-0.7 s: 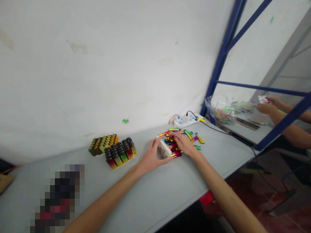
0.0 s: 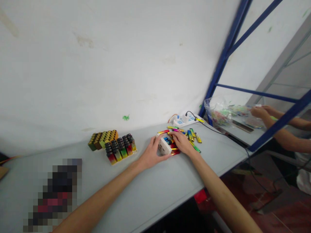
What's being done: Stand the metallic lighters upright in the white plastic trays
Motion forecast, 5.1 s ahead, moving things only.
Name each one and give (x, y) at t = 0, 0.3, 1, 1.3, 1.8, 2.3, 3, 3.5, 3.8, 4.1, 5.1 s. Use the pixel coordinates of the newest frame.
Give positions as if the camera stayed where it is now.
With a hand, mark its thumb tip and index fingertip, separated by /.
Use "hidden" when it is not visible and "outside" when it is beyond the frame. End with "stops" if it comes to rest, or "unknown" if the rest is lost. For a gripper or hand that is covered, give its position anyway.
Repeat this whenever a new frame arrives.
white plastic tray: (165, 147) (165, 146) (165, 146) (165, 146) (164, 147) (164, 147) (162, 147) (154, 161) (148, 161) (148, 140) (133, 144)
white plastic tray: (122, 156) (122, 156) (122, 156) (122, 156) (122, 156) (122, 156) (122, 156) (122, 156) (122, 156) (126, 154) (135, 161)
bunch of metallic lighters: (181, 140) (183, 139) (184, 138) (184, 138) (186, 139) (189, 140) (192, 139) stops
left hand: (171, 155)/(165, 134) (170, 156)/(164, 134) (170, 155)/(164, 134) (171, 155)/(165, 134) (169, 155)/(164, 135) (169, 156)/(164, 135) (169, 158)/(162, 141) (151, 180)/(152, 161) (133, 158)/(134, 147) (123, 153)/(120, 141) (135, 161)/(129, 146)
right hand: (173, 135)/(168, 134) (165, 144)/(161, 140) (167, 139)/(163, 139) (164, 148)/(159, 139) (169, 139)/(165, 138) (165, 145)/(161, 141) (166, 142)/(162, 138) (156, 151)/(155, 148) (149, 172)/(146, 156) (151, 145)/(148, 138) (139, 131)/(131, 137)

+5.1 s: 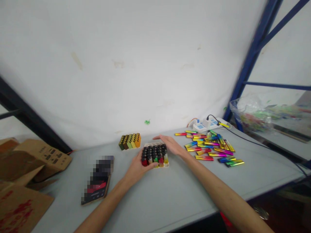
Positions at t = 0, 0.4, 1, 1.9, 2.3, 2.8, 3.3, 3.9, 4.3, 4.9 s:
white plastic tray: (156, 162) (151, 162) (156, 162) (188, 151) (188, 147) (184, 147) (186, 150) stops
bunch of metallic lighters: (212, 148) (212, 148) (212, 148) (212, 148) (212, 148) (212, 148) (212, 148) (212, 148) (212, 148) (219, 147)
right hand: (160, 135)/(152, 139) (139, 167)/(141, 153) (145, 163)/(150, 151) (177, 133)/(183, 136) (183, 128)/(188, 133) (183, 127)/(185, 133) (185, 131)/(188, 136) (187, 131)/(189, 133) (188, 132)/(188, 136) (183, 133)/(184, 137)

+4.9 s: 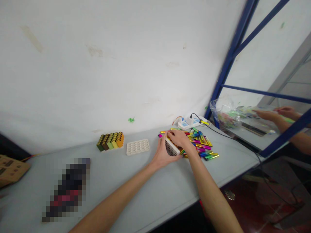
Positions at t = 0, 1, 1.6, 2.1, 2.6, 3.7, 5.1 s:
right hand: (167, 132)/(169, 135) (177, 129)/(178, 132) (178, 129)/(179, 133) (166, 130)/(165, 128) (166, 132)/(169, 135) (178, 138)/(174, 137) (172, 143)/(167, 139)

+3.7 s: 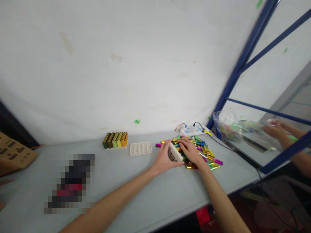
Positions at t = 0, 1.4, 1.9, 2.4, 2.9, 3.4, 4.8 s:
white plastic tray: (174, 153) (176, 153) (176, 153) (175, 154) (175, 153) (175, 154) (146, 176)
left hand: (184, 164)/(175, 141) (183, 163)/(175, 140) (182, 162)/(175, 140) (182, 162)/(175, 140) (182, 163)/(175, 140) (181, 163)/(175, 141) (139, 201)/(144, 177)
right hand: (181, 144)/(177, 143) (175, 148)/(170, 144) (176, 149)/(171, 143) (176, 148)/(172, 145) (176, 148)/(172, 146) (175, 150)/(171, 148) (172, 152)/(169, 151)

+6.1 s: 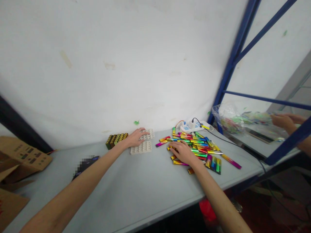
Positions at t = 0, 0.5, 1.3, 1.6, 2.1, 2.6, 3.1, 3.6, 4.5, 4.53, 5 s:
white plastic tray: (141, 148) (139, 158) (148, 160) (147, 164) stops
white plastic tray: (145, 135) (143, 146) (146, 147) (143, 150) stops
purple and gold metallic lighter: (161, 143) (161, 143) (161, 143) (161, 143) (156, 134) (140, 136) (134, 142) (132, 142) (131, 144) stops
left hand: (145, 138)/(148, 133) (146, 145)/(145, 147) (151, 152)/(147, 149) (151, 151)/(147, 149) (151, 154)/(147, 150) (146, 165)/(147, 153) (148, 170)/(149, 155) (148, 170)/(149, 157) (147, 170)/(149, 157) stops
right hand: (170, 148)/(168, 146) (171, 148)/(169, 147) (171, 148)/(169, 146) (166, 145)/(163, 143) (155, 137)/(154, 136) (142, 137)/(141, 138) (136, 145)/(137, 142) (132, 146)/(133, 141) (135, 146)/(138, 141) (137, 145)/(140, 140) (162, 139)/(160, 139)

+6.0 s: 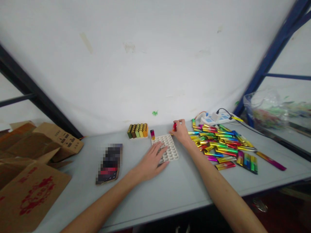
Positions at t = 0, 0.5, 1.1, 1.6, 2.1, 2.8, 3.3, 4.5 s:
red and gold metallic lighter: (175, 127) (163, 130) (159, 131) (158, 131) stops
blue metallic lighter: hidden hidden hidden hidden hidden hidden (194, 130) (165, 131)
right hand: (171, 131)/(173, 122) (160, 133)/(161, 128) (155, 134)/(159, 135) (155, 135)/(159, 135) (154, 135)/(158, 134) (178, 129)/(176, 127) (189, 130)/(187, 129) (164, 134)/(163, 128)

